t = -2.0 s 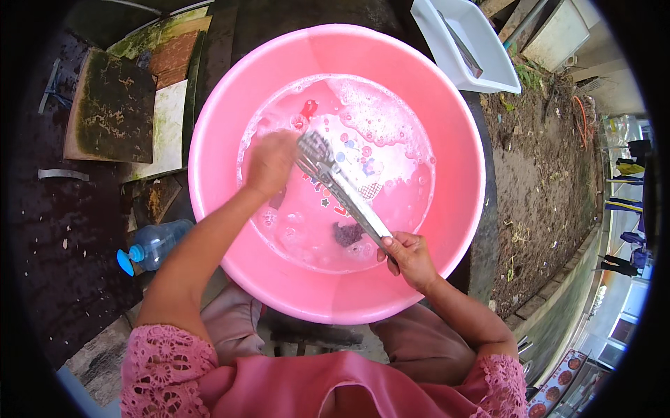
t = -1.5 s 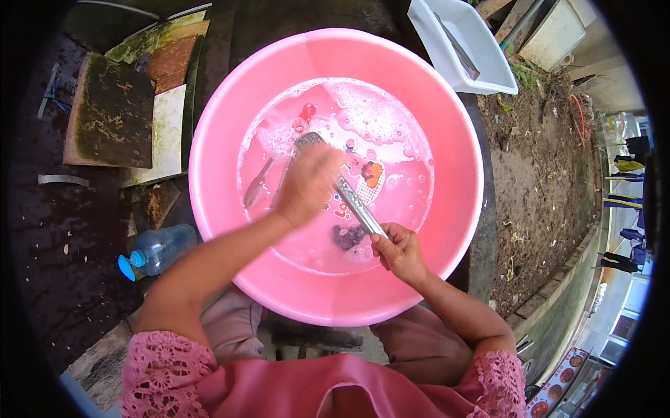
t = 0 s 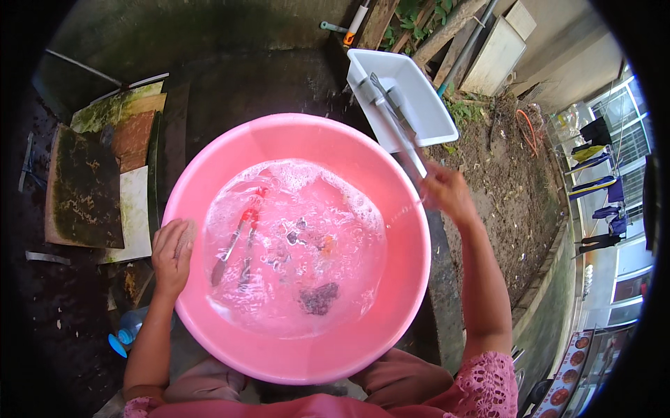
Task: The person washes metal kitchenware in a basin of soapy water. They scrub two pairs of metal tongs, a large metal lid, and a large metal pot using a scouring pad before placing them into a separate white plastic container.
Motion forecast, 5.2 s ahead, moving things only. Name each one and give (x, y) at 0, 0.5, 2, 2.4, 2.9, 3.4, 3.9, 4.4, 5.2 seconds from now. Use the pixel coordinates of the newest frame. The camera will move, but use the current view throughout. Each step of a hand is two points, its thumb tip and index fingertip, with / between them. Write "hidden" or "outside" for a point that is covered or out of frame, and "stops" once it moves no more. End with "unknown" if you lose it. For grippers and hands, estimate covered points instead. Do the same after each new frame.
all-metal silver tongs: (396, 125) (402, 111) stops
red-handled metal tongs: (241, 232) (241, 232) (296, 254) (322, 274) (324, 269) (312, 278) (313, 255) (309, 271) (328, 273)
pinkish-beige scouring pad: (184, 237) (185, 237) (185, 237) (329, 261) (337, 272) (273, 224) (315, 286) (267, 246) (262, 247)
left hand: (187, 244)/(182, 225) (189, 244)/(184, 225) (194, 238)/(191, 221) (333, 278)/(335, 268) (329, 269)/(335, 256) (287, 234)/(286, 219) (318, 281)/(322, 272) (286, 253)/(289, 245) (262, 242)/(263, 235)
right hand: (420, 182)/(417, 173) (404, 135)/(417, 124) (327, 286)/(324, 273) (339, 326)/(329, 303) (347, 329)/(335, 297) (349, 339)/(330, 309) (353, 325)/(332, 294) (352, 332)/(335, 306) (350, 320)/(333, 306)

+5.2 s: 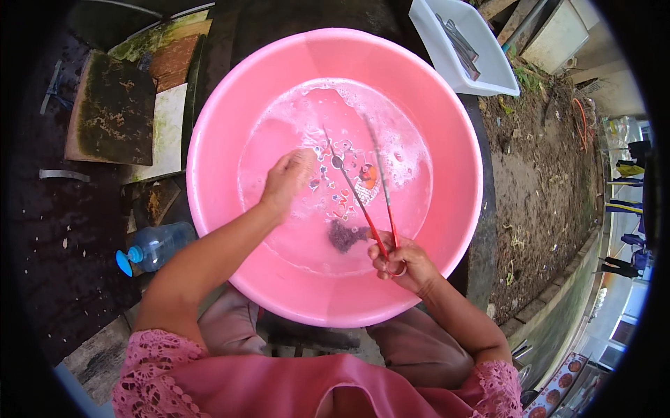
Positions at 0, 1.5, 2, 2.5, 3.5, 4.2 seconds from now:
red-handled metal tongs: (375, 196) (346, 203) (352, 196) (347, 204) (347, 198) (353, 201)
pinkish-beige scouring pad: (304, 163) (294, 131) (345, 162) (314, 142) hidden (309, 167)
left hand: (304, 156)/(306, 151) (300, 132)/(301, 121) (344, 180)/(352, 159) (319, 145)/(326, 144) (339, 209)/(342, 201) (316, 173)/(317, 162)
right hand: (389, 257)/(373, 238) (385, 288)/(375, 273) (374, 263)/(367, 246) (374, 271)/(364, 253) (383, 273)/(371, 248) (384, 276)/(369, 250)

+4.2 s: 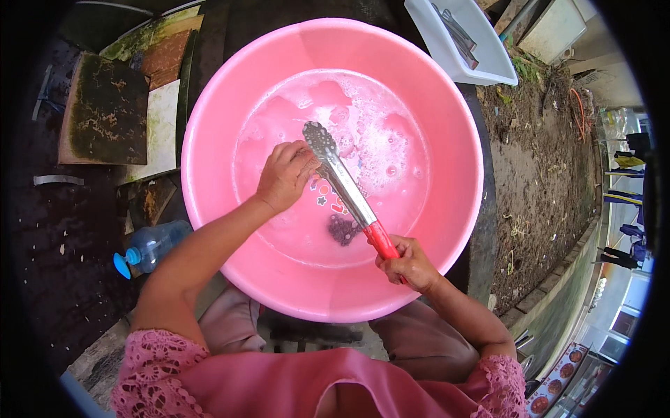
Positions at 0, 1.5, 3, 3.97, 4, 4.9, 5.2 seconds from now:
red-handled metal tongs: (352, 193) (366, 150) (420, 67) (467, 39) stops
pinkish-beige scouring pad: (306, 160) (229, 127) (211, 141) (211, 134) (205, 134) (292, 155) (314, 134)
large round steel lid: hidden hidden hidden (519, 397) (519, 397) (504, 385) (574, 337)
left hand: (312, 166)/(313, 155) (230, 136)/(232, 113) (213, 148)/(210, 127) (207, 137)/(206, 120) (206, 135)/(205, 118) (307, 164)/(304, 141) (317, 137)/(313, 104)
right hand: (386, 269)/(370, 242) (385, 197)/(395, 184) (438, 134)/(447, 116) (527, 191)/(528, 188) (532, 208)/(533, 205) (508, 382)/(511, 382) (575, 324)/(583, 312)

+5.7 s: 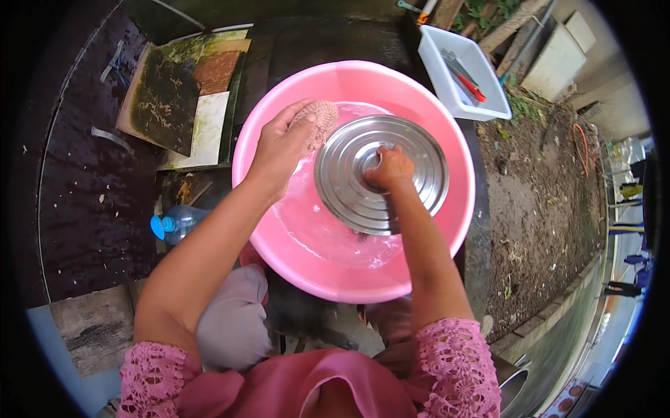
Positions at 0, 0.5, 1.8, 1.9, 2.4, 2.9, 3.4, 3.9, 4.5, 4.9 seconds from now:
pinkish-beige scouring pad: (316, 122) (232, 140) (183, 251) (181, 254) (195, 226) (332, 172) (322, 143) (328, 150) (359, 121) (373, 171)
large round steel lid: (380, 173) (339, 185) (336, 179) (336, 179) (336, 179) (323, 177) (380, 151) (400, 156) (366, 172) (378, 162)
left hand: (314, 116)/(316, 103) (218, 127)/(231, 115) (169, 250)/(176, 237) (169, 254)/(175, 240) (182, 223)/(195, 207) (334, 175)/(335, 163) (324, 147)/(326, 135) (325, 138)/(332, 133) (369, 130)/(371, 121) (366, 180)/(381, 167)
right hand: (370, 173)/(381, 152) (392, 181)/(411, 174) (160, 227)/(161, 219) (156, 228)/(158, 216) (350, 172)/(355, 155) (372, 209)/(372, 200) (418, 158)/(412, 156) (437, 176)/(436, 168) (413, 188)/(410, 181) (436, 178)/(426, 174)

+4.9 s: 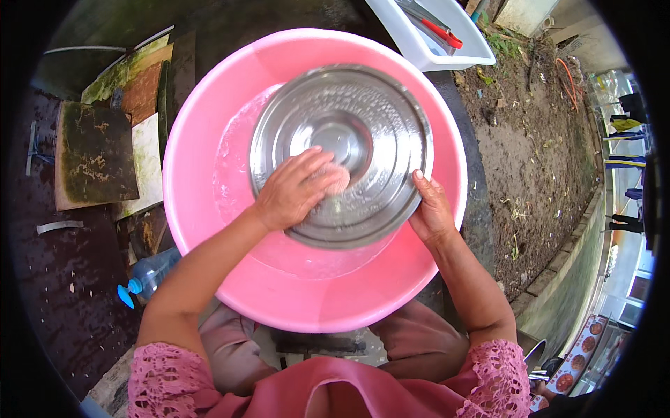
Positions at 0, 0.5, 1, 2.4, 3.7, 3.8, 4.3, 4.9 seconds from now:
pinkish-beige scouring pad: (331, 179) (306, 123) (364, 168) (339, 228) (328, 125) (373, 171) (347, 158) (308, 167)
large round steel lid: (340, 156) (339, 177) (352, 152) (348, 159) (320, 189) (326, 182) (328, 189) (337, 180)
left hand: (325, 191)/(340, 172) (309, 140)/(316, 125) (339, 178)/(354, 153) (322, 240)/(338, 230) (339, 134)/(342, 122) (381, 194)/(391, 182) (356, 175)/(361, 159) (309, 189)/(316, 167)
right hand: (417, 171)/(403, 166) (415, 179)/(404, 179) (428, 166)/(409, 163) (431, 164)/(409, 162) (388, 181)/(373, 185) (398, 174)/(380, 177) (399, 177)/(382, 181) (409, 173)/(392, 176)

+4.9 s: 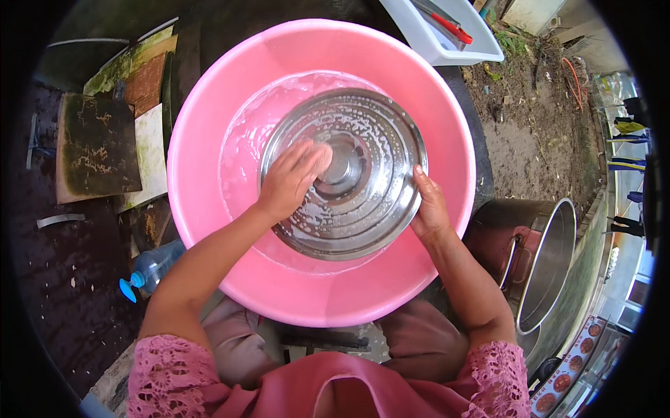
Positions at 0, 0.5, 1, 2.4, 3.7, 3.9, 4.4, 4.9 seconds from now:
pinkish-beige scouring pad: (317, 158) (334, 187) (282, 152) (255, 219) stops
large round steel lid: (343, 172) (351, 171) (384, 146) (394, 162) (350, 212) (352, 216) (315, 185) (336, 196)
dark steel wool scrubber: hidden hidden (348, 224) (376, 163) (404, 146) (336, 128) (281, 104) (323, 109)
left hand: (316, 181)/(324, 158) (329, 194)/(343, 180) (271, 139)/(286, 135) (375, 187)/(378, 152) (410, 153)/(411, 138) (342, 112)/(335, 111) (285, 89)/(279, 101) (321, 88)/(322, 96)
right hand: (418, 166)/(400, 169) (422, 161)/(406, 163) (451, 155)/(437, 150) (430, 194)/(426, 184) (407, 242)/(392, 224) (406, 238)/(388, 224) (383, 220)/(379, 217) (384, 220)/(386, 222)

